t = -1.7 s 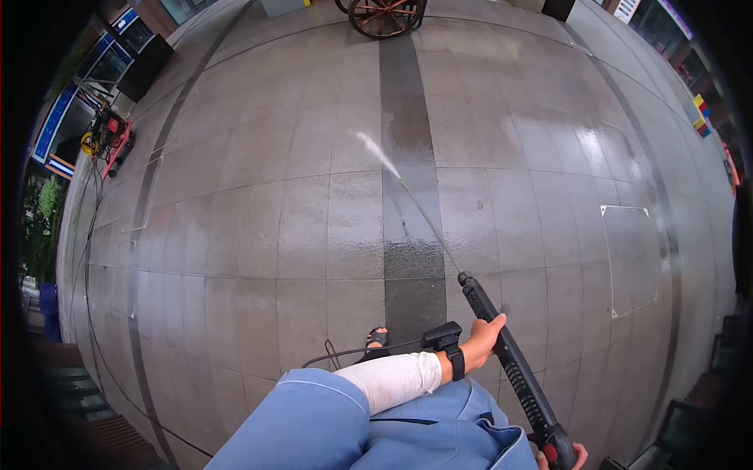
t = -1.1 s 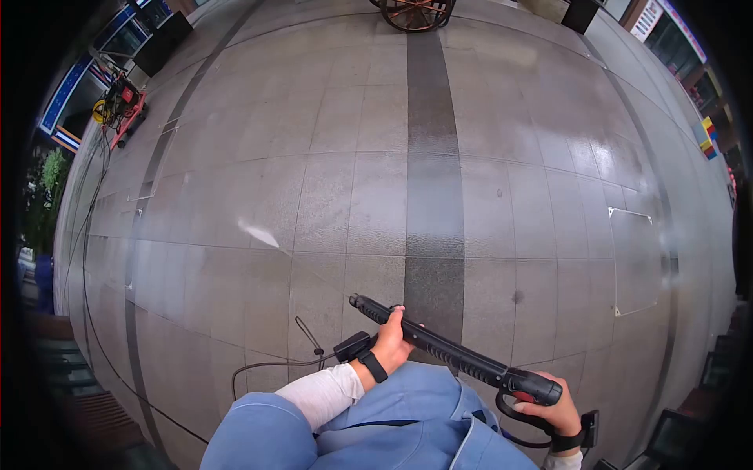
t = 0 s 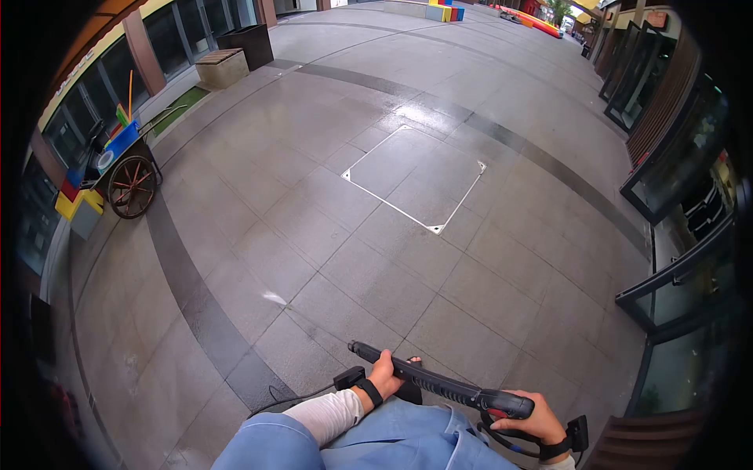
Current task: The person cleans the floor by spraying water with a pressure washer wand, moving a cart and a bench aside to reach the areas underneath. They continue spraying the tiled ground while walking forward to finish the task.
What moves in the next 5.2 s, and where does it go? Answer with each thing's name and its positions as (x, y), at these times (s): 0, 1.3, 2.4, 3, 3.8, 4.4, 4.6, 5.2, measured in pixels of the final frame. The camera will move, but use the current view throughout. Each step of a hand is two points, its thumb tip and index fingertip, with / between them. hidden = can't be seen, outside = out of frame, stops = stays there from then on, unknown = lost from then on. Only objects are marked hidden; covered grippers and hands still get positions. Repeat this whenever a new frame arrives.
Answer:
black pressure washer wand: (419, 376) (525, 148) (434, 140) (378, 128) (345, 117) (349, 99) (346, 100) (341, 99)
left hand: (389, 351)/(400, 357) (522, 143)/(522, 154) (428, 139)/(431, 147) (377, 131)/(382, 140) (338, 130)/(341, 137) (356, 106)/(358, 112) (353, 108)/(355, 114) (348, 105)/(351, 111)
right hand: (494, 430)/(499, 402) (558, 179)/(560, 180) (491, 151)/(494, 152) (409, 124)/(421, 123) (372, 93)/(379, 95) (348, 90)/(357, 91) (341, 90)/(352, 91) (335, 89)/(345, 89)

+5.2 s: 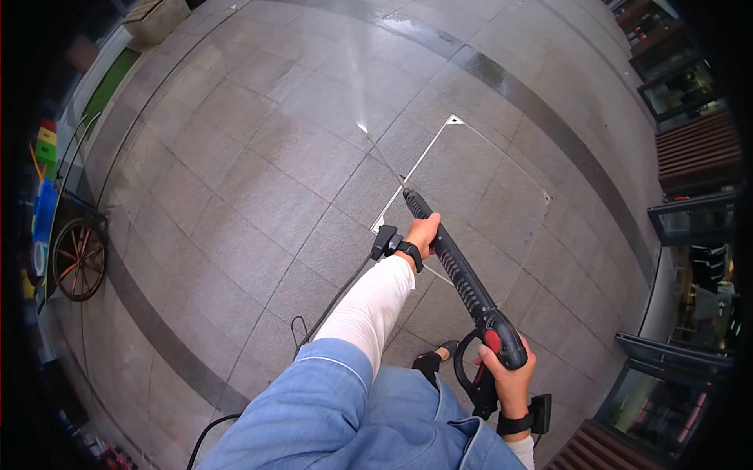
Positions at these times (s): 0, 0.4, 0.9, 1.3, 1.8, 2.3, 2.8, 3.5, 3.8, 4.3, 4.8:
black pressure washer wand: (445, 248) (425, 257) (308, 411) (413, 389) (297, 364) (238, 416) (410, 359) (198, 344) (261, 271) (175, 296) (143, 261)
left hand: (439, 217)/(440, 225) (421, 226)/(423, 234) (283, 381)/(292, 380) (417, 343)/(421, 346) (299, 316)/(310, 323) (230, 391)/(237, 388) (430, 315)/(425, 313) (204, 316)/(215, 317) (280, 219)/(296, 229) (180, 270)/(189, 276) (156, 229)/(167, 234)
right hand: (485, 351)/(501, 327) (479, 366)/(492, 344) (387, 446)/(400, 420) outside outside (277, 443)/(278, 420) outside (221, 382)/(227, 355) (287, 436)/(317, 449) (202, 335)/(214, 306) (138, 345)/(143, 332)

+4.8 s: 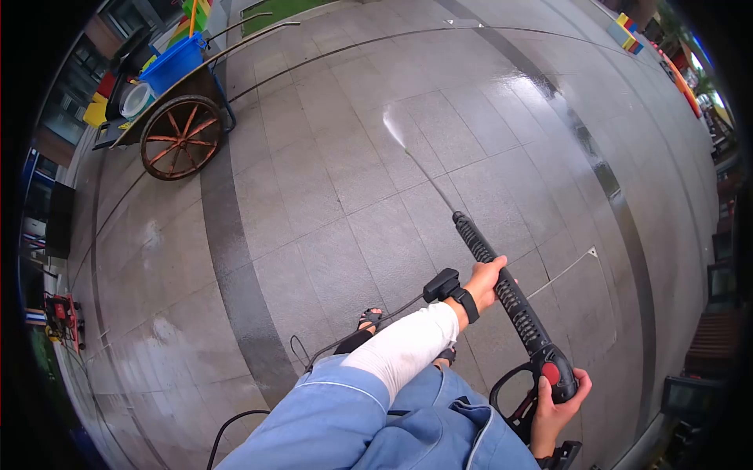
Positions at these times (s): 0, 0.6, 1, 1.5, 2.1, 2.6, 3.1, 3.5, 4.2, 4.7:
black pressure washer wand: (506, 288) (521, 284) (377, 259) (508, 261) (315, 280) (396, 326) (491, 357) (406, 348) (401, 360) (535, 384)
left hand: (504, 257)/(502, 266) (523, 250)/(519, 260) (370, 234)/(378, 243) (516, 232)/(509, 244) (308, 258)/(319, 265) (395, 286)/(401, 293) (501, 316)/(499, 321) (397, 300)/(405, 305) (390, 321)/(398, 325) (548, 351)/(539, 353)
right hand: (544, 382)/(570, 372) (543, 387)/(570, 385) (449, 315)/(477, 296) (539, 368)/(570, 367) (380, 319)/(404, 296) (457, 414)/(489, 400) (505, 458)/(534, 454) (466, 430)/(498, 414) (483, 419)/(510, 403) outside

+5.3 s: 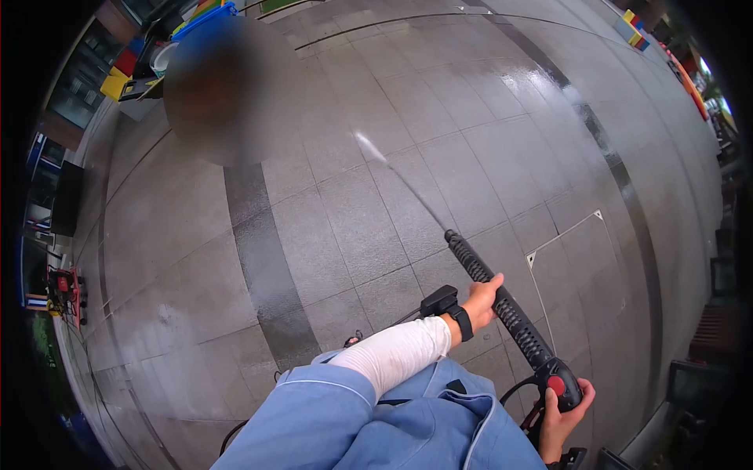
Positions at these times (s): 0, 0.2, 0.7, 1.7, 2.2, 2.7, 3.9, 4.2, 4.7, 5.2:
black pressure washer wand: (506, 307) (540, 346) (289, 370) (499, 195) (564, 135) (460, 69) (532, 60) (506, 37) (439, 11) (420, 32)
left hand: (502, 275)/(499, 284) (554, 318)/(545, 326) (287, 346)/(301, 347) (475, 177)/(485, 186) (570, 135)/(565, 146) (454, 81)/(459, 91) (538, 64)/(537, 74) (510, 41)/(511, 50) (437, 17)/(441, 23) (412, 38)/(417, 46)
right hand: (551, 392)/(577, 382) (526, 455)/(558, 463) (354, 414)/(372, 394) (572, 258)/(594, 251) (575, 164)/(598, 180) (518, 66)/(537, 68) (541, 69)/(561, 71) (528, 40)/(545, 41) (469, 7)/(484, 3) (463, 25)/(478, 23)

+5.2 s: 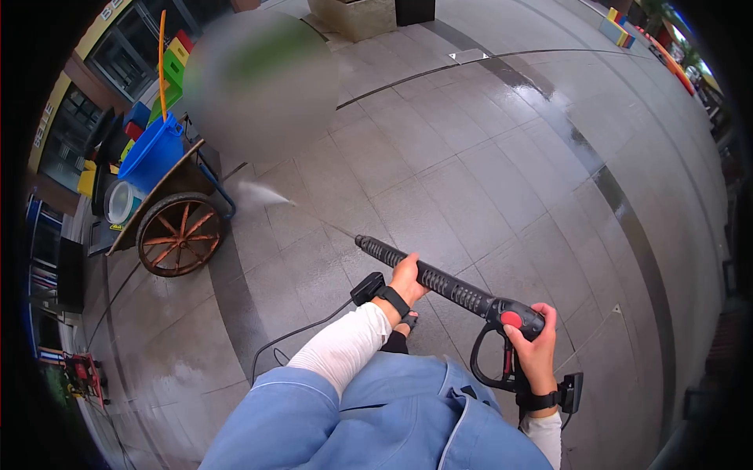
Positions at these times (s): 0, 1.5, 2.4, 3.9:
black pressure washer wand: (432, 278) (381, 257) (366, 213) (494, 309)
left hand: (416, 252)/(424, 259) (364, 244)/(376, 250) (354, 201)/(364, 211) (492, 279)/(495, 287)
right hand: (511, 327)/(535, 309) (449, 272)/(469, 251) (425, 236)/(447, 219) (540, 391)/(569, 381)

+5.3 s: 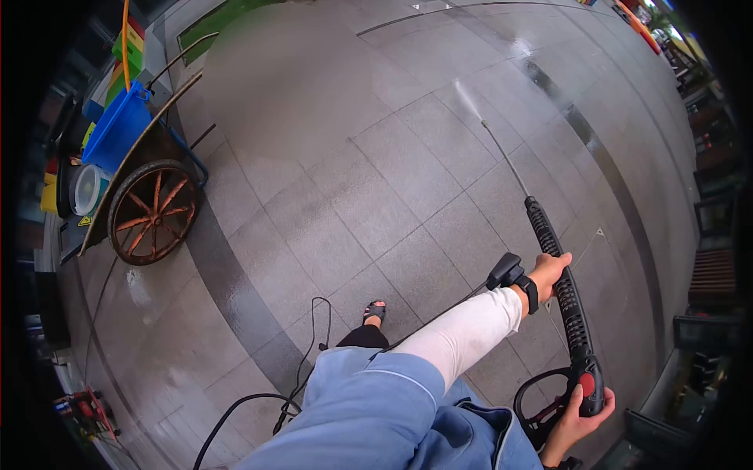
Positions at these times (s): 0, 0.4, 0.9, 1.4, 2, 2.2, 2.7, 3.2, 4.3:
black pressure washer wand: (565, 286) (420, 351) (586, 393) (454, 426) (469, 441) (358, 446) (398, 411) (291, 221) (292, 98)
left hand: (568, 253)/(562, 261) (401, 323)/(411, 326) (596, 371)/(585, 368) (439, 404)/(443, 403) (472, 421)/(471, 421) (350, 425)/(355, 424) (402, 384)/(408, 384) (296, 194)/(306, 202) (316, 86)/(322, 95)
right hand: (584, 387)/(602, 387) (509, 385)/(529, 363) (581, 464)/(590, 464) (533, 441)/(548, 423) outside outside/(448, 464) outside (351, 282)/(383, 258) (258, 138)/(273, 119)

